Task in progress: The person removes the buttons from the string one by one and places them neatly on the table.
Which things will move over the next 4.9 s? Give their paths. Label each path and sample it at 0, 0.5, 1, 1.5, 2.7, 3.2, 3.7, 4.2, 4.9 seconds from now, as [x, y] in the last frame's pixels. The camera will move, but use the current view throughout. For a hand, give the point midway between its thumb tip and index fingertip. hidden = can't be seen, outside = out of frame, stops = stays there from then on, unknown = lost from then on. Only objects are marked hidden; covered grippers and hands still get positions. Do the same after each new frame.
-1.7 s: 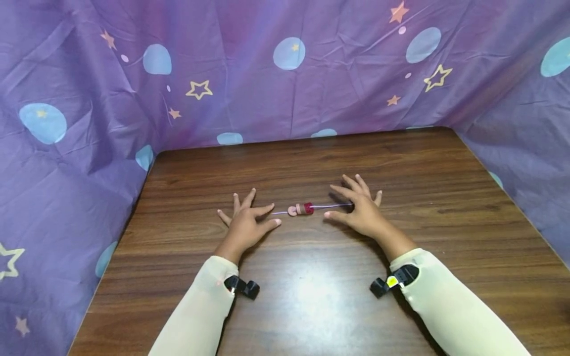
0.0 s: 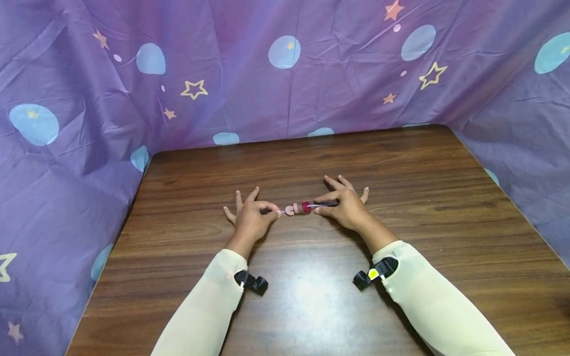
purple string with stacked buttons: [304, 208] [303, 207] [305, 207] [310, 203] [312, 206] [311, 210] [312, 211] [317, 211] [320, 209]
pink button: [289, 210] [289, 209] [289, 208] [295, 207] [297, 207] [297, 209] [300, 208] [306, 212] [310, 209]
left hand: [288, 212] [286, 212] [286, 207] [291, 208] [293, 205] [294, 206] [297, 208] [300, 211] [302, 211]
right hand: [322, 205] [325, 207] [328, 204] [335, 197] [332, 202] [328, 209] [314, 209] stops

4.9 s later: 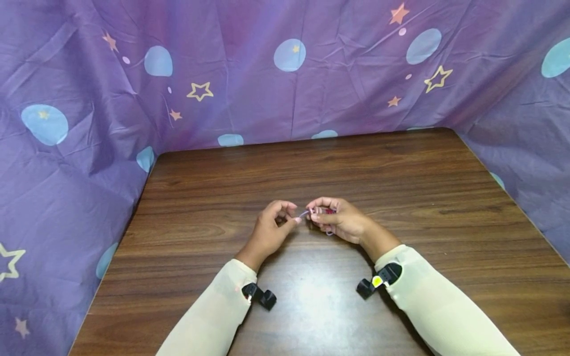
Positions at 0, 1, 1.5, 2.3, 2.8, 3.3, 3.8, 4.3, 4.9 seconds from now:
left hand: [305, 213] [303, 208] [305, 208] [314, 204] stops

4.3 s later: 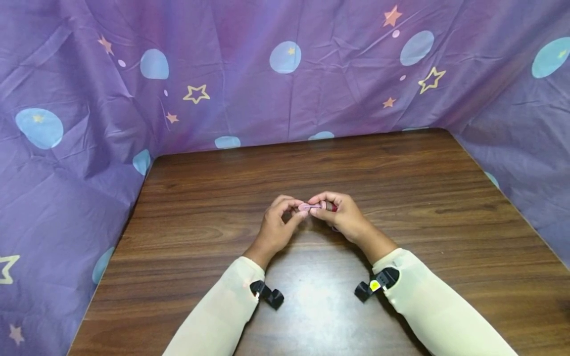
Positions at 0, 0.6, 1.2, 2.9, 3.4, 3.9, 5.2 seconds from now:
purple string with stacked buttons: [329, 206] [330, 206] [331, 205] [351, 207] [351, 207] hidden [350, 208]
pink button: [304, 207] [304, 208] [304, 208] [286, 195] [283, 195] [278, 197] [278, 198]
left hand: [312, 208] [312, 208] [312, 208] [295, 195] [292, 194] [288, 195] [286, 196]
right hand: [318, 207] [320, 208] [322, 207] [344, 208] [343, 208] unknown

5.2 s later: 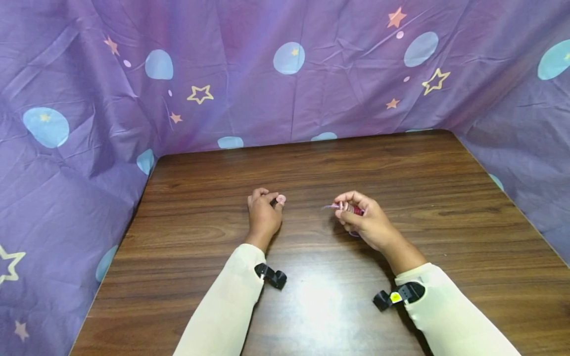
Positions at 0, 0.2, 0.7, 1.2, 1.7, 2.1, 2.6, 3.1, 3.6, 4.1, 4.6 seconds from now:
purple string with stacked buttons: [353, 209] [353, 208] [352, 209] [353, 208] [352, 210] [352, 210] [351, 211] [347, 214] [344, 218] stops
pink button: [341, 206] [338, 204] [338, 204] [338, 205] [334, 208] [334, 209] [330, 210] [325, 214] [320, 219] [317, 222] [316, 223]
left hand: [289, 197] [289, 197] [289, 197] [291, 196] [294, 197] [301, 201] [317, 214] [322, 218] [324, 221] stops
right hand: [343, 208] [340, 207] [342, 206] [343, 208] [340, 208] [340, 208] [338, 209] [335, 213] [331, 217] stops

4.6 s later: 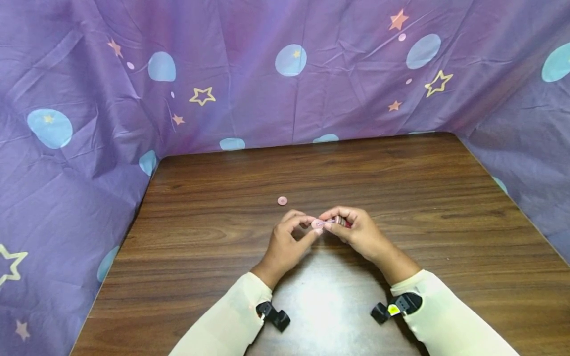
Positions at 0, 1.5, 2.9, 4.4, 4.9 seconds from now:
pink button: [317, 224] [312, 219] [301, 199] [309, 197] [311, 198]
left hand: [326, 225] [320, 220] [310, 200] [318, 196] [320, 198]
right hand: [330, 221] [339, 216] [338, 217] [339, 217] [343, 219]

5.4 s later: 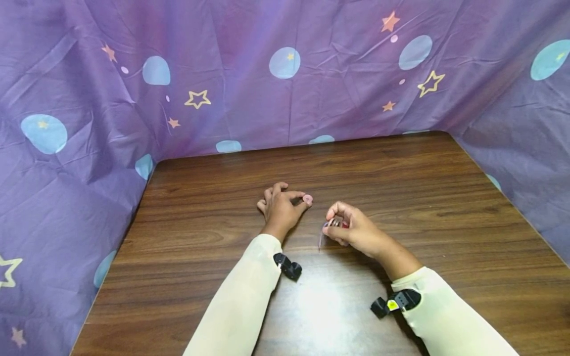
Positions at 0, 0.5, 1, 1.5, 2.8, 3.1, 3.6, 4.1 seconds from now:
left hand: [316, 197] [315, 196] [315, 197] [313, 198] [306, 201] [307, 202] [317, 217] [322, 220]

